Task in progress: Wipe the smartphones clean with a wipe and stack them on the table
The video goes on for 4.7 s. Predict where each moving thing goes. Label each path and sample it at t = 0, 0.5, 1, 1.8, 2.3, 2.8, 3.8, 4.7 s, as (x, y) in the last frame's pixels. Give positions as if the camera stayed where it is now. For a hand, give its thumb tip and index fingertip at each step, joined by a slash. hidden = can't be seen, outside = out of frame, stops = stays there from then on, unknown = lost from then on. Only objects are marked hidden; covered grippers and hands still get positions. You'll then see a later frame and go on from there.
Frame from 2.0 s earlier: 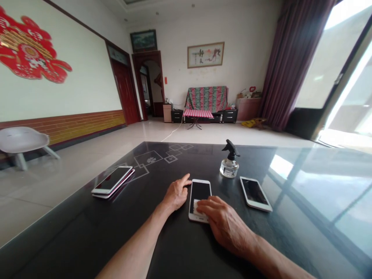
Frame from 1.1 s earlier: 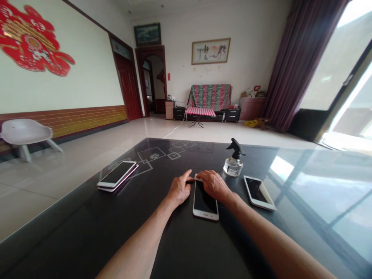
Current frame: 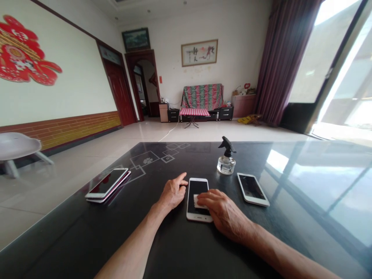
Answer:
white smartphone: (198, 199) (200, 199) (199, 200) (196, 192) (195, 198) (194, 193) (189, 191) (195, 191)
white wipe: (198, 201) (205, 188) (208, 188) (207, 187) (212, 179) (211, 182) (212, 175) (212, 172)
left hand: (183, 186)/(187, 172) (198, 220)/(196, 175) (196, 227)/(194, 180) (196, 213)/(194, 177) (174, 211)/(189, 183) (193, 206)/(193, 180) (188, 197)/(192, 176) (193, 204)/(202, 175)
right hand: (210, 206)/(195, 206) (217, 196)/(203, 193) (218, 194)/(208, 194) (217, 194)/(205, 191) (223, 185)/(211, 180) (220, 187)/(209, 183) (221, 178)/(211, 172) (221, 177)/(213, 173)

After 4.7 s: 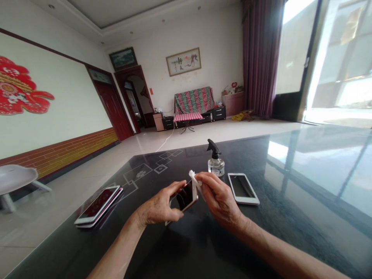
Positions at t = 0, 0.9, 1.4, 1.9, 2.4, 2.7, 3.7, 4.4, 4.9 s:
white smartphone: (183, 200) (177, 202) (178, 200) (178, 183) (174, 183) (173, 185) (172, 188) (169, 190) (172, 189)
white wipe: (194, 178) (189, 184) (186, 178) (185, 164) (177, 165) (180, 163) (180, 168) (174, 170) (181, 166)
left hand: (181, 214)/(189, 182) (185, 216)/(190, 185) (186, 216)/(191, 185) (186, 193)/(189, 169) (182, 193)/(184, 171) (180, 197)/(186, 169) (178, 198)/(183, 169) (174, 196)/(182, 169) (179, 200)/(187, 172)
right hand: (203, 183)/(195, 180) (196, 191)/(188, 187) (196, 187)/(186, 183) (193, 169)/(185, 167) (186, 172)/(178, 169) (187, 169)/(180, 166) (188, 174)/(178, 172) (183, 179)/(173, 175) (188, 172)/(180, 169)

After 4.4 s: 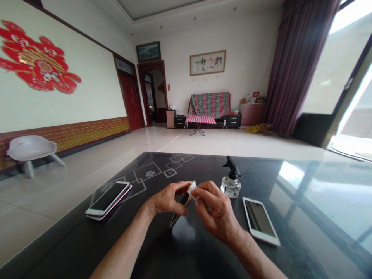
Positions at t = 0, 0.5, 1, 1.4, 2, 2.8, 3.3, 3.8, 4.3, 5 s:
white wipe: (192, 189) (199, 184) (193, 188) (199, 185) (195, 188) (196, 187) (197, 186) (196, 188) (198, 185) (197, 189)
left hand: (187, 215)/(198, 185) (192, 222)/(202, 190) (190, 217)/(200, 189) (192, 222)/(202, 189) (189, 218)/(199, 187) (188, 219)/(200, 186) (188, 219)/(201, 188) (187, 220)/(199, 187) (189, 222)/(203, 190) (180, 200)/(190, 181)
right hand: (201, 200)/(191, 195) (206, 193)/(197, 188) (201, 199)/(191, 192) (205, 193)/(197, 188) (200, 199)/(191, 190) (201, 197)/(193, 189) (202, 197)/(193, 190) (201, 198)/(192, 189) (202, 194)/(194, 186) (202, 193)/(195, 188)

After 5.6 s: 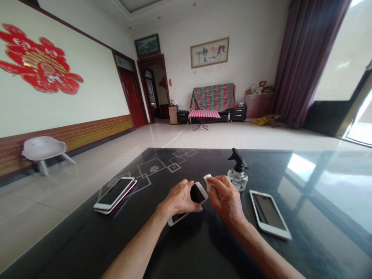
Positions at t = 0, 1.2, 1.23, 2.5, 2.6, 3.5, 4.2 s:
white smartphone: (189, 203) (188, 210) (189, 210) (190, 211) (190, 210) (181, 201) (182, 198)
white wipe: (208, 181) (201, 193) (202, 193) (213, 191) (213, 191) (222, 198) (220, 201)
left hand: (201, 210)/(196, 191) (186, 202)/(192, 190) (185, 202)/(192, 190) (197, 216)/(193, 188) (199, 224)/(193, 192) (186, 202)/(185, 184) (184, 192)/(189, 186)
right hand: (214, 185)/(206, 180) (205, 196)/(200, 195) (205, 196)/(200, 195) (211, 193)/(207, 186) (212, 193)/(206, 187) (204, 201)/(195, 199) (198, 205)/(188, 195)

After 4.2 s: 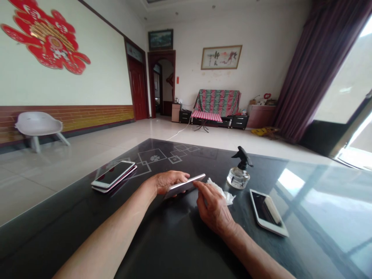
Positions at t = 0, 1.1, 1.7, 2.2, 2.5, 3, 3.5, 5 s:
white smartphone: (185, 186) (219, 189) (274, 205) (269, 206) stops
left hand: (188, 180)/(191, 176) (227, 190)/(211, 168) (260, 205)/(255, 190) (251, 204)/(251, 190) (251, 205)/(253, 193) (252, 205)/(254, 195) (249, 202)/(252, 195) (252, 205)/(253, 196)
right hand: (201, 193)/(192, 183) (230, 203)/(227, 180) (296, 218)/(284, 201) (283, 212)/(277, 203) (279, 214)/(275, 205) (276, 214)/(273, 208) (273, 212)/(281, 207) (266, 208)/(272, 203)

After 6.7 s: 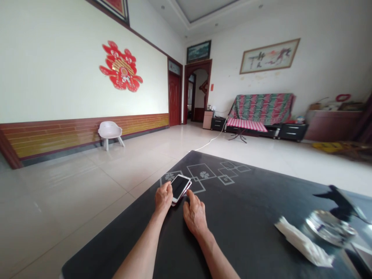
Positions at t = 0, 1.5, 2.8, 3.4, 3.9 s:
white smartphone: (178, 187) (178, 187) (248, 221) (248, 222) (250, 226)
left hand: (169, 185)/(171, 182) (171, 185)/(170, 181) (250, 220)/(241, 210) (252, 227)/(243, 217) (248, 227)/(242, 218)
right hand: (189, 203)/(187, 191) (186, 207)/(184, 193) (271, 250)/(259, 232) (270, 256)/(259, 236) (266, 255)/(266, 237)

